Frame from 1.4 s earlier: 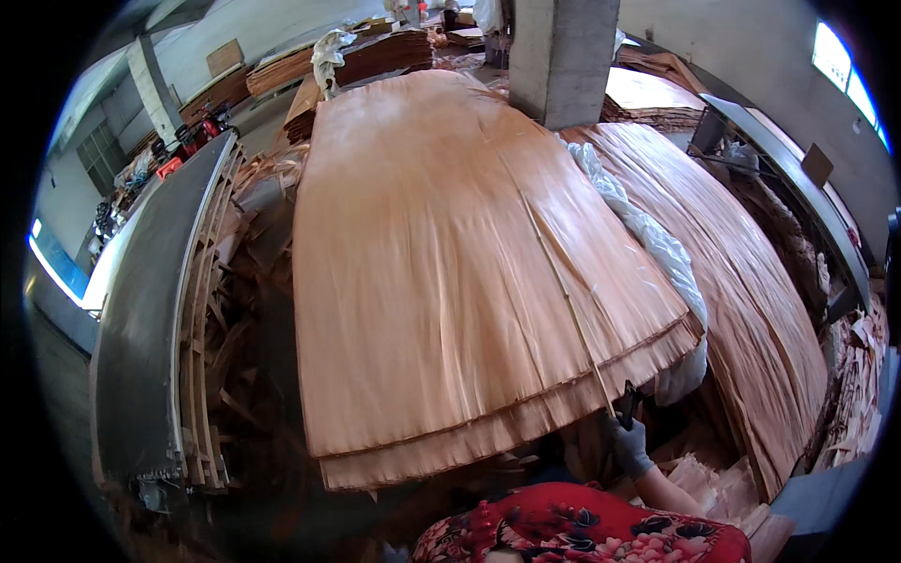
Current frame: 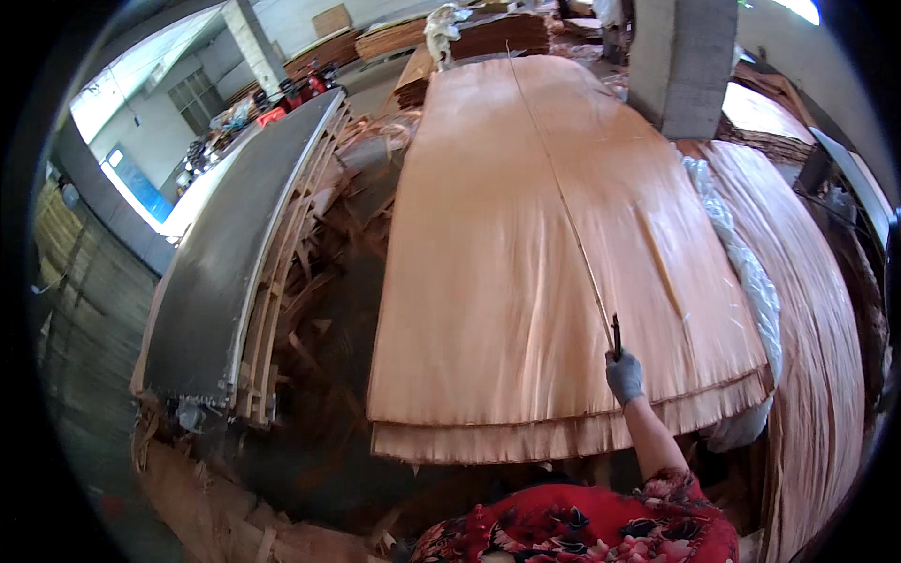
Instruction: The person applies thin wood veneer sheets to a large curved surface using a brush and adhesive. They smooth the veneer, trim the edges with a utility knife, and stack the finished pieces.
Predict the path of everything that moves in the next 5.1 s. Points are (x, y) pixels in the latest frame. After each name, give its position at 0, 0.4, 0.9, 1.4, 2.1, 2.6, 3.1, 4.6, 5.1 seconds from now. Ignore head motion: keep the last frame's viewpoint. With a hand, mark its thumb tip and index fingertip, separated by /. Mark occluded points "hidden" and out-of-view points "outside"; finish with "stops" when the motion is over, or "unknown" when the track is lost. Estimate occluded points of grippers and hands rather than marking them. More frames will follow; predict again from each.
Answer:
long thin bamboo stick: (566, 208) (493, 217) (353, 260) (210, 288) (169, 302) (155, 320) (136, 331) (150, 339) (152, 344)
black utility knife: (617, 336) (581, 315) (416, 334) (261, 331) (206, 352) (172, 363) (146, 359) (155, 375) (151, 383)
left hand: (407, 529)/(382, 522) (413, 561)/(393, 560) (373, 562)/(355, 559) outside (258, 552)/(253, 560) (209, 532)/(201, 535) (179, 500)/(176, 503) (134, 416)/(129, 412) (137, 392)/(131, 389)
right hand: (612, 352)/(616, 356) (572, 334)/(576, 338) (407, 348)/(415, 361) (260, 345)/(262, 347) (206, 358)/(207, 363) (173, 369)/(174, 371) (148, 365)/(148, 368) (155, 380)/(156, 381) (151, 388)/(150, 389)

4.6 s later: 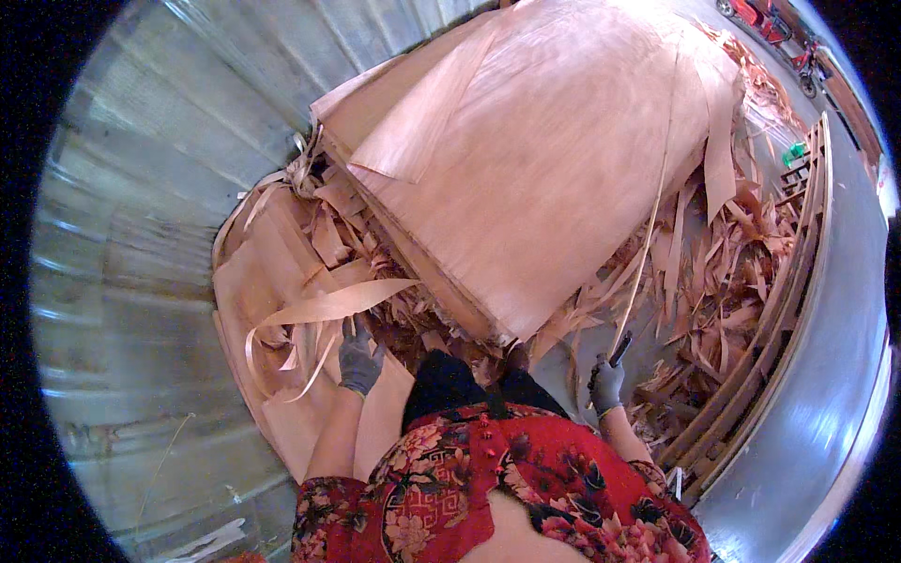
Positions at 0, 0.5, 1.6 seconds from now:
long thin bamboo stick: (653, 218) (618, 205) (561, 202)
black utility knife: (619, 349) (577, 344) (483, 324)
wood veneer sheet with folded edge: (535, 148) (535, 148) (487, 141)
left hand: (381, 346)/(354, 314) (399, 226)/(375, 194) (401, 159)/(402, 144)
right hand: (603, 354)/(602, 357) (557, 347)/(557, 355) (467, 320)/(464, 322)

